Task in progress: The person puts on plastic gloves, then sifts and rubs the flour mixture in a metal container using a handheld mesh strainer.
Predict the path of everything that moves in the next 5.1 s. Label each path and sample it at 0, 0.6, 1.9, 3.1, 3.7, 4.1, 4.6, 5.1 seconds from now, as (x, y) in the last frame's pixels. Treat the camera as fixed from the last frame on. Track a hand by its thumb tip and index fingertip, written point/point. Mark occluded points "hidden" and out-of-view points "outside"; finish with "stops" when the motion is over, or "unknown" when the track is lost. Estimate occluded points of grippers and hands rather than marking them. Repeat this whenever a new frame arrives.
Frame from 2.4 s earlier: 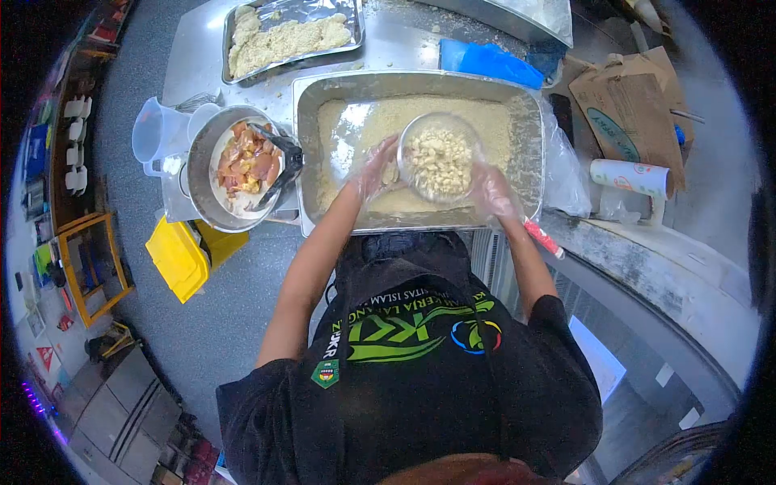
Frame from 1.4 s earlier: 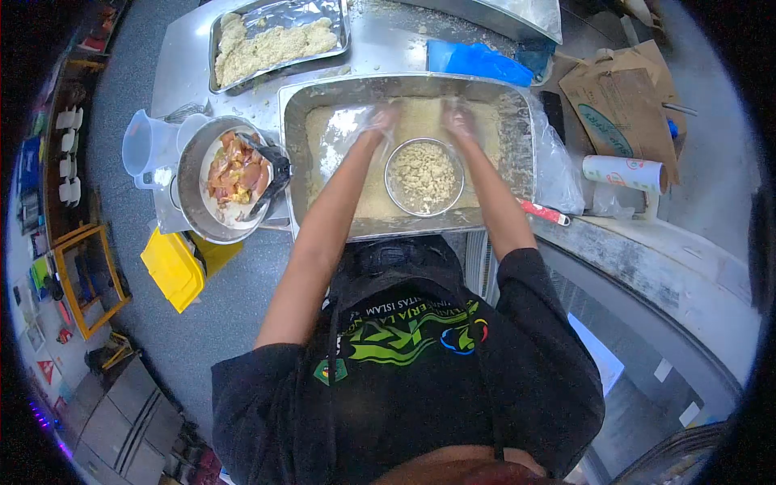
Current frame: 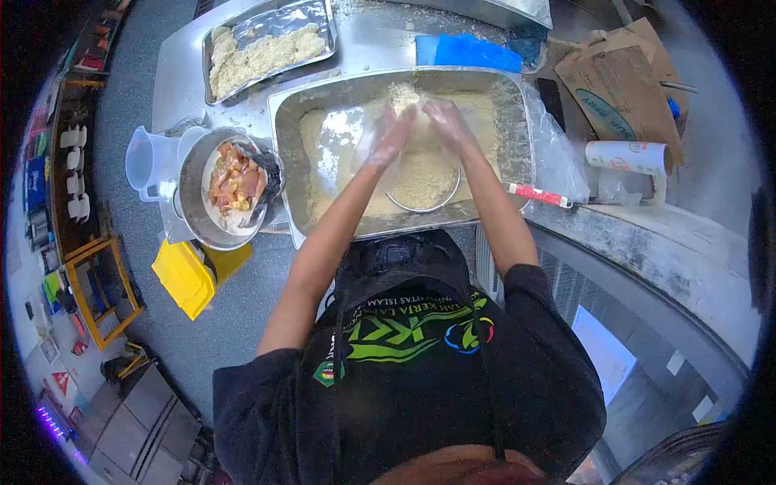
mesh strainer with red handle: (423, 178) (419, 171) (436, 138) (421, 158) (429, 154) (436, 151) (425, 161) (427, 158)
left hand: (415, 114)/(393, 104) (383, 156)/(379, 147) (367, 151)/(392, 157) (370, 151)/(398, 159) (375, 152)/(402, 162) (375, 155)/(399, 164) stops
right hand: (426, 110)/(422, 107) (453, 173)/(457, 171) (456, 174)/(459, 183) (453, 184)/(453, 196) (455, 179)/(458, 192) (461, 182)/(465, 184) (461, 180)/(465, 186) (458, 179)/(463, 192)

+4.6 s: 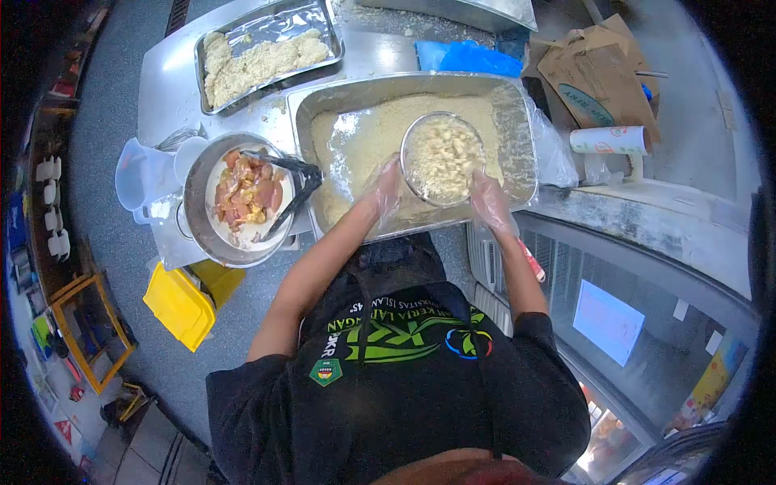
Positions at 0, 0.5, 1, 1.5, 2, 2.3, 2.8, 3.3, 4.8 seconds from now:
mesh strainer with red handle: (444, 159) (449, 156) (467, 148) (467, 145) (460, 152) (438, 172) (426, 176) stops
left hand: (405, 152)/(424, 160) (405, 152)/(422, 160) (405, 154)/(420, 161) (398, 157)/(405, 161) (378, 142)/(378, 138) (394, 126)/(383, 121) (393, 107)/(379, 108) (406, 98)/(396, 99) (429, 117)/(420, 118)
right hand: (482, 174)/(483, 180) (483, 173)/(484, 185) (486, 182)/(489, 174) (493, 168)/(491, 167) (490, 170)/(488, 168) (471, 175)/(472, 176) (476, 116)/(483, 110) (446, 106)/(446, 106) (439, 115)/(433, 111)

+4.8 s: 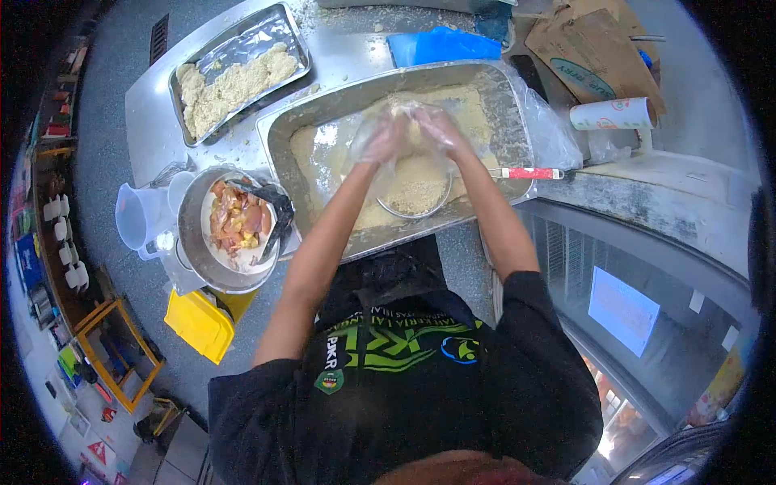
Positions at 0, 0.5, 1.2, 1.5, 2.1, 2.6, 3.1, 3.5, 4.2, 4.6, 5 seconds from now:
mesh strainer with red handle: (413, 182) (410, 179) (426, 147) (435, 136) (432, 143) (426, 165) (431, 151) (422, 158) (450, 144) (447, 139) (435, 147)
left hand: (404, 120)/(397, 120) (374, 156)/(372, 154) (373, 141)/(390, 142) (367, 137)/(384, 140) (377, 142)/(401, 144) (377, 144)/(400, 149) (377, 147)/(396, 149) (375, 145)/(394, 146) (382, 148)/(401, 159) (381, 143)/(403, 156) (386, 155)/(398, 160)
right hand: (413, 116)/(409, 111) (445, 177)/(449, 176) (458, 174)/(460, 180) (463, 170)/(464, 174) (464, 170)/(467, 178) (466, 181)/(467, 186) (466, 177)/(465, 186) (460, 179)/(460, 183) (486, 170)/(486, 166) (483, 163)/(481, 164) (478, 169)/(477, 167)

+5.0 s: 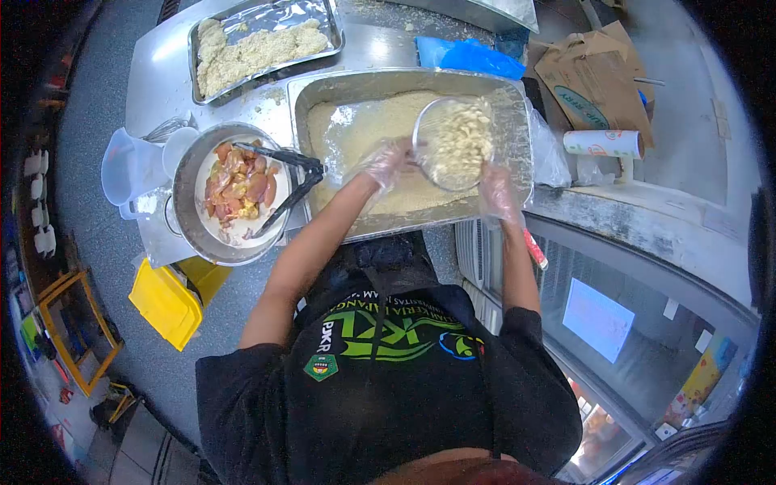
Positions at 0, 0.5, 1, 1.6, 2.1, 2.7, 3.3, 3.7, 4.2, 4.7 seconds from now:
mesh strainer with red handle: (455, 144) (499, 145) (472, 269) (373, 176) (371, 176) (501, 190) (449, 126) stops
left hand: (412, 142)/(420, 150) (434, 193)/(444, 182) (413, 248)/(396, 232) (397, 245)/(389, 233) (391, 236)/(382, 229) (410, 247)/(392, 234) (407, 172)/(398, 159) (380, 169)/(369, 168) (406, 169)/(402, 171) (414, 145)/(407, 126)
right hand: (490, 171)/(488, 169) (514, 184)/(515, 184) (473, 296)/(471, 294) (387, 194)/(393, 188) (369, 210)/(380, 202) (523, 225)/(521, 218) (476, 158)/(482, 165) (459, 185)/(450, 172) (433, 168)/(419, 175) (478, 167)/(474, 170)

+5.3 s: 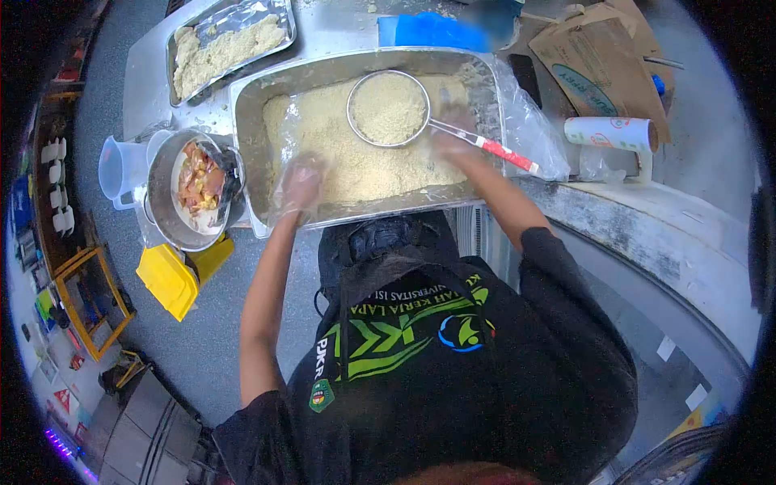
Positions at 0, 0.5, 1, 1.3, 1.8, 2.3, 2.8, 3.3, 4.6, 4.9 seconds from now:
mesh strainer with red handle: (389, 110) (389, 110) (389, 110) (390, 115) (375, 128) (379, 131) (391, 126) (393, 125) (393, 119) (393, 125)
left hand: (327, 166)/(323, 161) (351, 168)/(354, 158) (367, 116)/(371, 113) (316, 128)/(327, 128) (319, 122)/(343, 119) (331, 126)/(349, 129) (333, 129)/(347, 123) (333, 127)/(350, 125) stops
right hand: (437, 136)/(440, 128) (380, 175)/(381, 170) (396, 119)/(387, 124) (426, 125)/(428, 132) (412, 159)/(413, 161) (426, 149)/(427, 151) (431, 157)/(431, 154) (426, 160)/(426, 159) (430, 152)/(428, 155) (434, 149)/(434, 155)

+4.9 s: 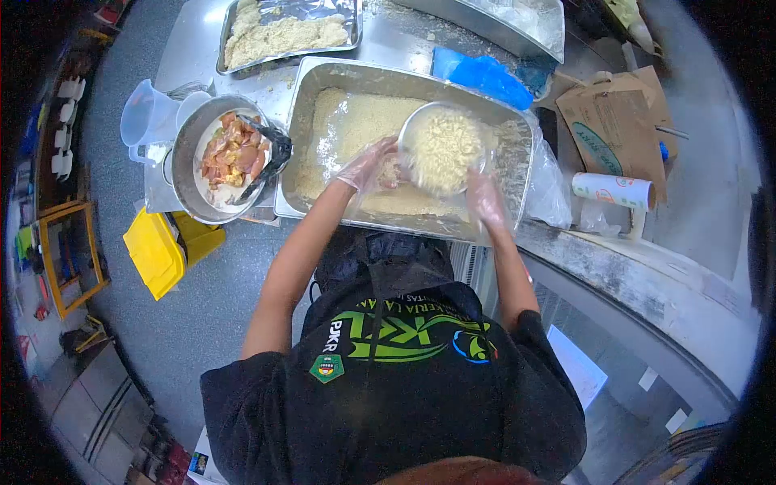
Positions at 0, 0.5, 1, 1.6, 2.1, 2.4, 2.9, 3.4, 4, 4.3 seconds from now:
mesh strainer with red handle: (443, 148) (461, 146) (444, 151) (450, 151) (438, 185) (434, 183) (434, 166) (448, 157) (429, 170) (453, 154)
left hand: (392, 140)/(403, 143) (399, 144)/(407, 153) (397, 149)/(406, 155) (398, 150)/(406, 156) (362, 139)/(359, 131) (386, 125)/(376, 115) (415, 140)/(406, 127) (402, 201)/(400, 168) (441, 172)/(440, 149) (363, 164)/(359, 148)

